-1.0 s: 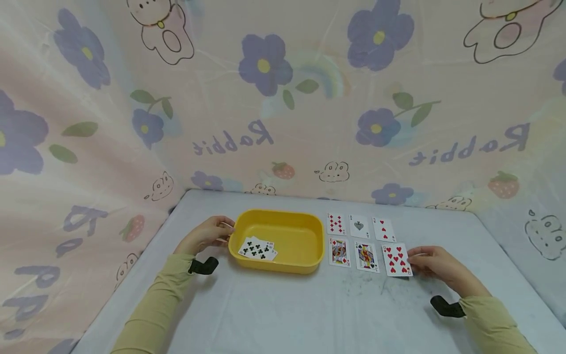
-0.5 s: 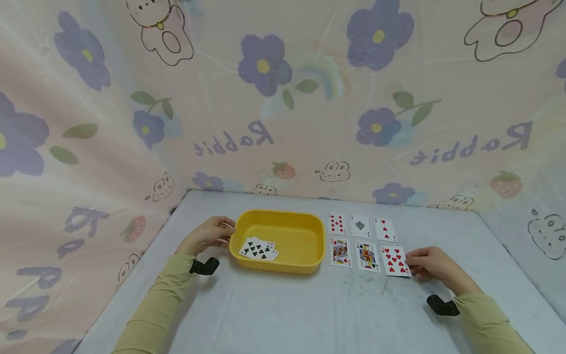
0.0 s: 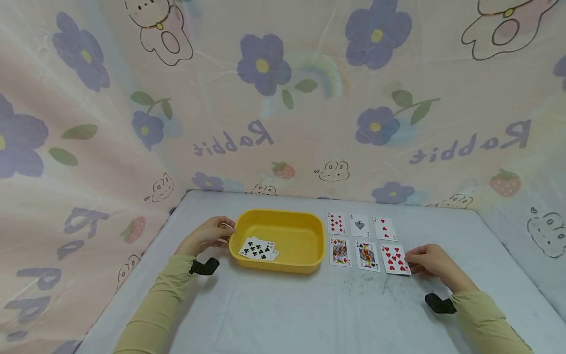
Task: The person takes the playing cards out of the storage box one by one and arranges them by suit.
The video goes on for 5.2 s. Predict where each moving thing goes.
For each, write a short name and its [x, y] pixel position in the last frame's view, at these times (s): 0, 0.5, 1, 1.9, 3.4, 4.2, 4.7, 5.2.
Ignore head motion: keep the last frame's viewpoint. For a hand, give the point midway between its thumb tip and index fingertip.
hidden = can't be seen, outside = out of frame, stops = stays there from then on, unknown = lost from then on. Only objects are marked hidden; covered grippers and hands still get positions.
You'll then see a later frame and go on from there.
eight of clubs card: [257, 250] [257, 250] [257, 250] [257, 250] [261, 248] [287, 232] [351, 213] [404, 226]
right hand: [411, 260] [413, 260] [411, 248] [300, 217] [275, 247] [304, 235] [366, 224] [419, 237]

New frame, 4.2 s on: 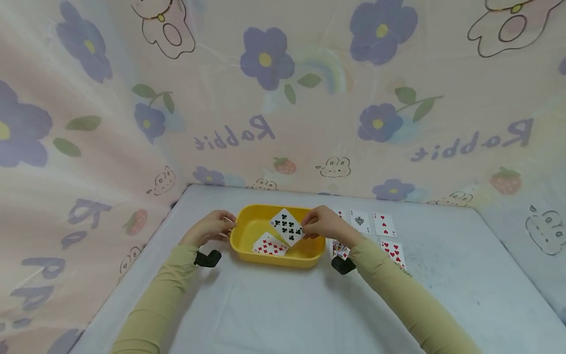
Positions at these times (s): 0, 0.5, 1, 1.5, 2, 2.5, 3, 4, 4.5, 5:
eight of clubs card: [287, 227] [352, 210] [404, 223] [413, 227] stops
right hand: [304, 231] [367, 221] [419, 235] [432, 237] stops

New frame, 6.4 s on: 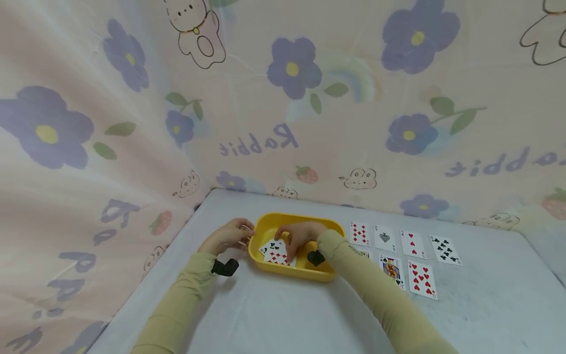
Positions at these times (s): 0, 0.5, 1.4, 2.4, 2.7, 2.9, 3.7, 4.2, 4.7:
ten of diamonds card: [279, 259] [279, 253] [297, 244] [372, 248] [385, 269] [387, 284] [370, 303] [366, 302] [363, 300]
right hand: [284, 251] [288, 248] [306, 240] [378, 238] [395, 267] [397, 284] [383, 311] stops

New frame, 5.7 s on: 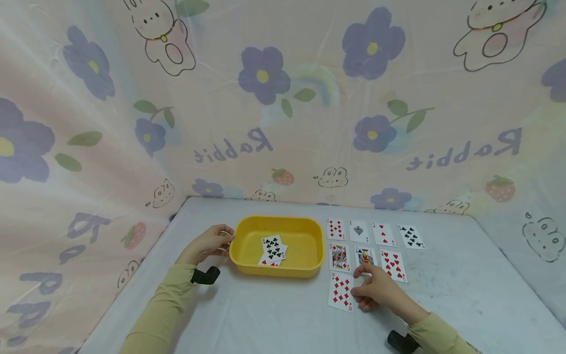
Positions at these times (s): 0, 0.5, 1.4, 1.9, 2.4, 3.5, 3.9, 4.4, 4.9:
ten of clubs card: [273, 248] [273, 248] [273, 248] [267, 251] [262, 251] [258, 251] [264, 239] [278, 228] [314, 219]
right hand: [355, 288] [353, 275] [291, 226] [275, 238] [270, 246] [268, 249] [275, 240] [288, 225] [326, 219]

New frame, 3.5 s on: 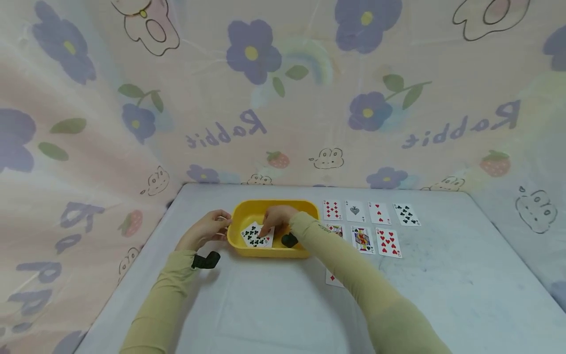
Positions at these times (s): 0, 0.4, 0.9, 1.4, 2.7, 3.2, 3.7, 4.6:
ten of clubs card: [256, 236] [261, 224] [275, 212] [310, 203] [422, 243] stops
right hand: [265, 233] [272, 225] [285, 209] [323, 202] [439, 244] unknown

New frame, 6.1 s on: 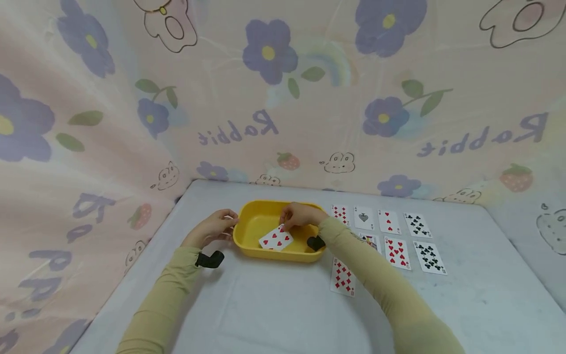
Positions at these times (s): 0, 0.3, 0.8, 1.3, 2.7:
six of hearts card: [276, 239] [275, 228] [304, 212] [366, 218] [409, 294]
right hand: [285, 229] [289, 219] [322, 209] [384, 230] [428, 313]

